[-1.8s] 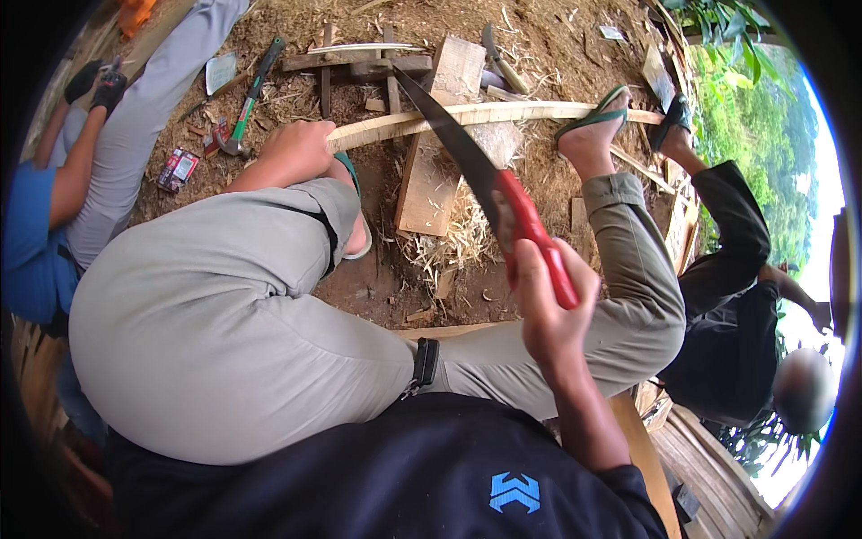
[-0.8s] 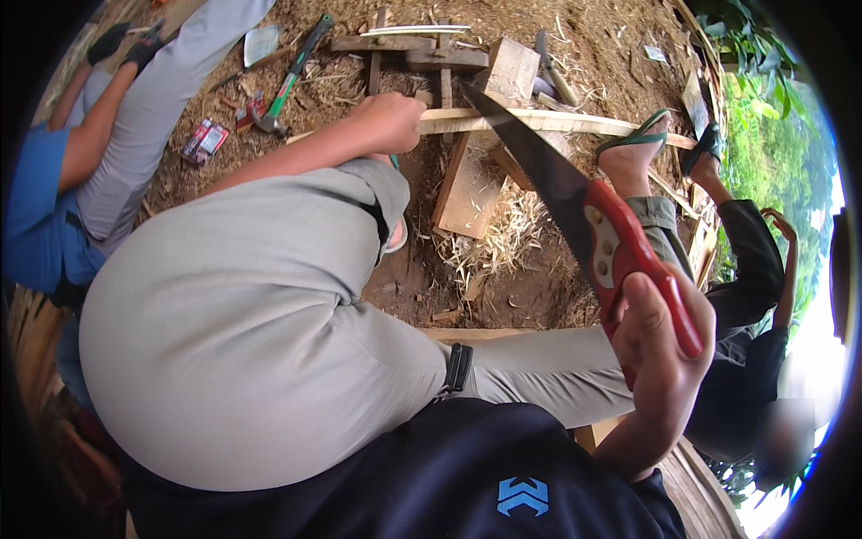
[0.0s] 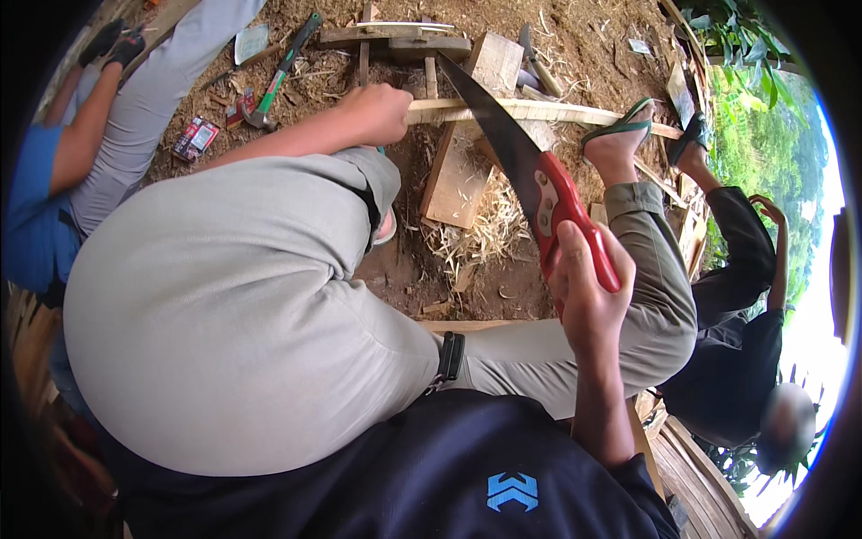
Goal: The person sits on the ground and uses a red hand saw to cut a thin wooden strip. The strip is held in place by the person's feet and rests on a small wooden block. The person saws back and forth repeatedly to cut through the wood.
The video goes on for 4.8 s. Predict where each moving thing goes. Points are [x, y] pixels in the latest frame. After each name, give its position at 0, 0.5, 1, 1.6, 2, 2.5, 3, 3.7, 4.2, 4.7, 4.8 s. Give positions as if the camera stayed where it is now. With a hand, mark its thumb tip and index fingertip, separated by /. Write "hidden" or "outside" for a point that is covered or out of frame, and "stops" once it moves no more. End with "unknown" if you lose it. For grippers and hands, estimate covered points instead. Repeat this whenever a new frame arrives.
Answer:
red-handled hand saw: [528, 168] [549, 174] [547, 177] [539, 184] [530, 172] [540, 181] [545, 181] [562, 221] [554, 213] [556, 209] [570, 250]
long thin wooden strip: [488, 109] [505, 108] [528, 115] [513, 109] [515, 107] [517, 107] [518, 108] [512, 104] [512, 107] stops
left hand: [393, 121]/[395, 117] [392, 120]/[393, 115] [405, 120]/[407, 114] [382, 121]/[383, 113] [384, 121]/[383, 113] [387, 118]/[387, 109] [388, 117]/[387, 107] [383, 121]/[381, 110] stops
right hand: [576, 233]/[567, 250] [597, 227]/[586, 243] [565, 241]/[558, 260] [570, 256]/[564, 269] [549, 239]/[547, 255] [557, 253]/[551, 265] [557, 251]/[556, 271] [573, 305]/[572, 309] [561, 298]/[561, 299] [568, 293]/[568, 299] [582, 325]/[589, 323]

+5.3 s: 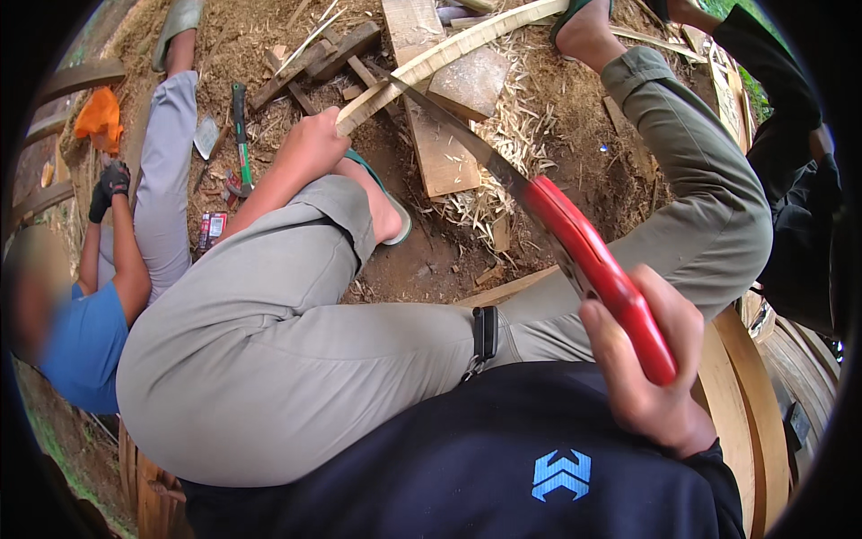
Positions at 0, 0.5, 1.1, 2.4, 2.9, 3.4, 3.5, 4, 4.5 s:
red-handled hand saw: [523, 189] [523, 187] [534, 178] [459, 138] [514, 134] [541, 183] [528, 186] [546, 199] [542, 211]
long thin wooden strip: [448, 49] [448, 50] [458, 42] [462, 40] [449, 55] [468, 48] [460, 49] stops
right hand: [581, 287]/[588, 283] [585, 279]/[586, 273] [594, 277]/[599, 279] [507, 223]/[515, 218] [593, 230]/[605, 226] [598, 277]/[603, 287] [586, 278]/[589, 283] [599, 301]/[607, 297] [596, 313]/[604, 306]

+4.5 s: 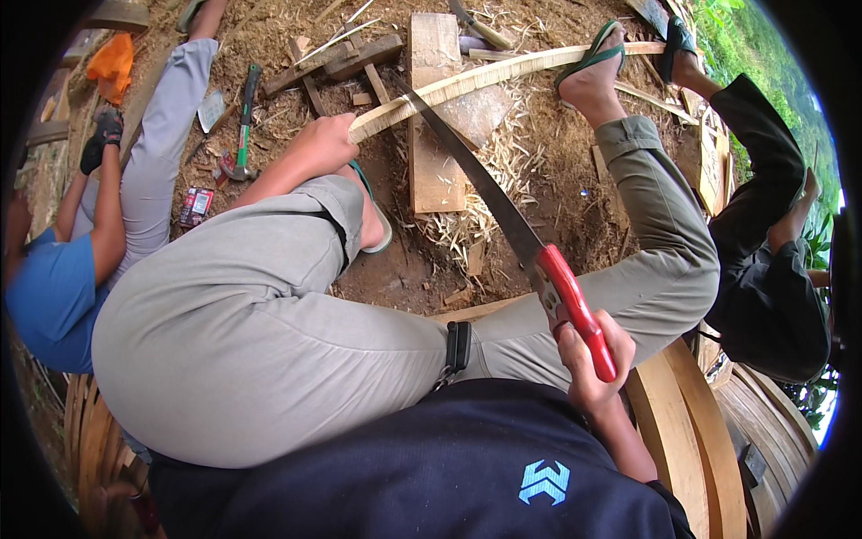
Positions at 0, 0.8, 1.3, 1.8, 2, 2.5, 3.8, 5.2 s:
red-handled hand saw: [523, 240] [514, 176] [502, 142] [465, 144] [470, 174] [569, 264] [574, 148] [537, 119]
long thin wooden strip: [469, 81] [475, 68] [462, 72] [467, 67] [470, 71] [459, 69] [485, 64] [477, 67]
small wooden block: [478, 112] [478, 112] [478, 112] [478, 112] [478, 112] [478, 112] [478, 112] [445, 78]
left hand: [349, 145]/[349, 133] [343, 126]/[341, 118] [336, 131]/[337, 121] [337, 127]/[337, 119] [339, 131]/[339, 123] [331, 131]/[331, 122] [338, 130]/[336, 123] [339, 132]/[339, 122]
right hand: [561, 335]/[569, 330] [563, 258]/[574, 273] [592, 162]/[595, 181] [499, 210]/[507, 223] [500, 258]/[507, 255] [627, 354]/[619, 351] [562, 221]/[572, 226] [446, 118]/[494, 103]

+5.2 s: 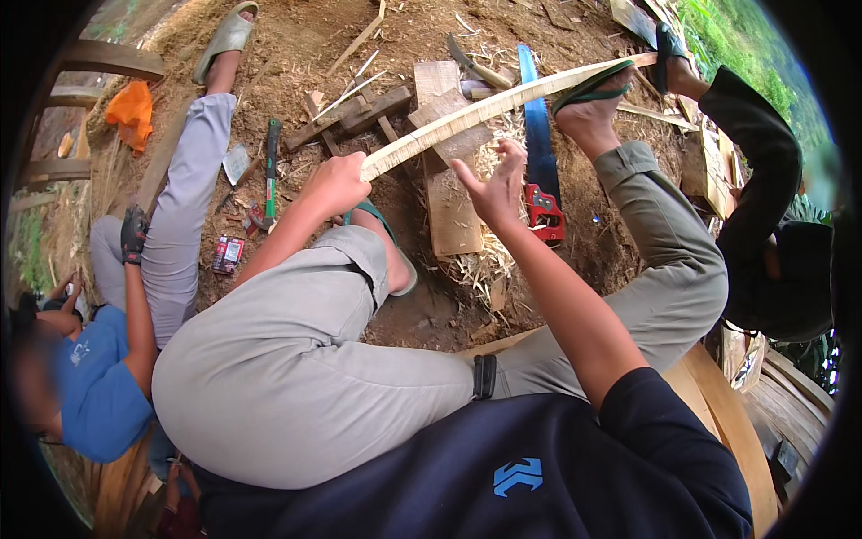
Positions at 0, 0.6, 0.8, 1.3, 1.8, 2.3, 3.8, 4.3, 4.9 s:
red-handled hand saw: [540, 155] [535, 149] [535, 147] [541, 161] [576, 202] [629, 263] [485, 208] [532, 267] [513, 261]
right hand: [457, 164]/[499, 145] [541, 235]/[547, 224] [543, 231]/[544, 225] [544, 251]/[548, 233] [594, 283]/[607, 277] [692, 338]/[691, 348] [535, 262]/[544, 287] [580, 335]/[585, 350] [562, 331]/[568, 347]

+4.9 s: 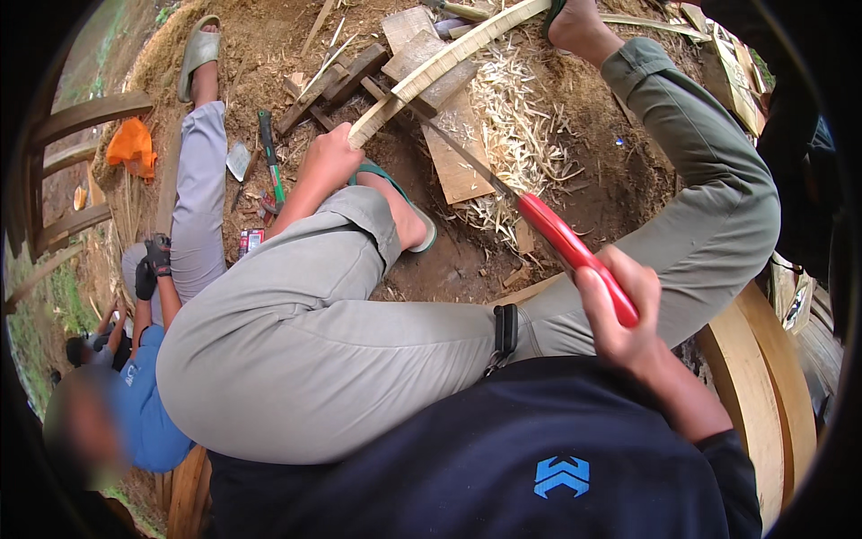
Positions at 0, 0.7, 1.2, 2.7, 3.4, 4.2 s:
red-handled hand saw: [512, 195] [478, 150] [564, 178] [460, 90] stops
long thin wooden strip: [454, 53] [456, 49] [452, 47] [471, 45] [440, 61] [465, 44]
right hand: [576, 271]/[588, 290] [508, 210]/[518, 218] [620, 216]/[619, 239] outside outside [335, 68]/[354, 57]

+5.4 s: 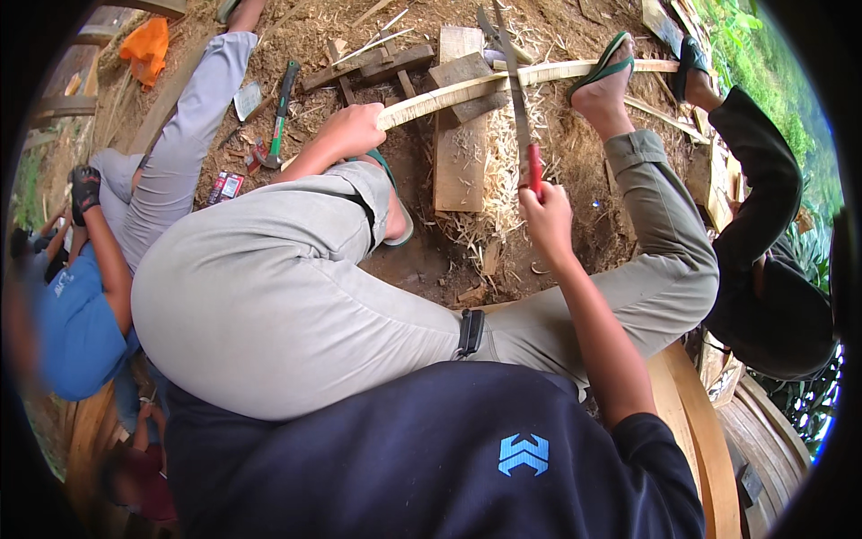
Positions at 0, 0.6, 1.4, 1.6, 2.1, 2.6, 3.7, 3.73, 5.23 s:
red-handled hand saw: [523, 128] [545, 162] [513, 196] [515, 194] [514, 195] [537, 208] [495, 186] [498, 186] [548, 242]
right hand: [526, 193]/[532, 196] [601, 235]/[587, 251] [557, 261]/[550, 274] [560, 258]/[553, 272] [557, 259]/[552, 272] [599, 276]/[589, 298] [531, 262]/[533, 271] [531, 262]/[534, 270] [592, 324]/[590, 327]

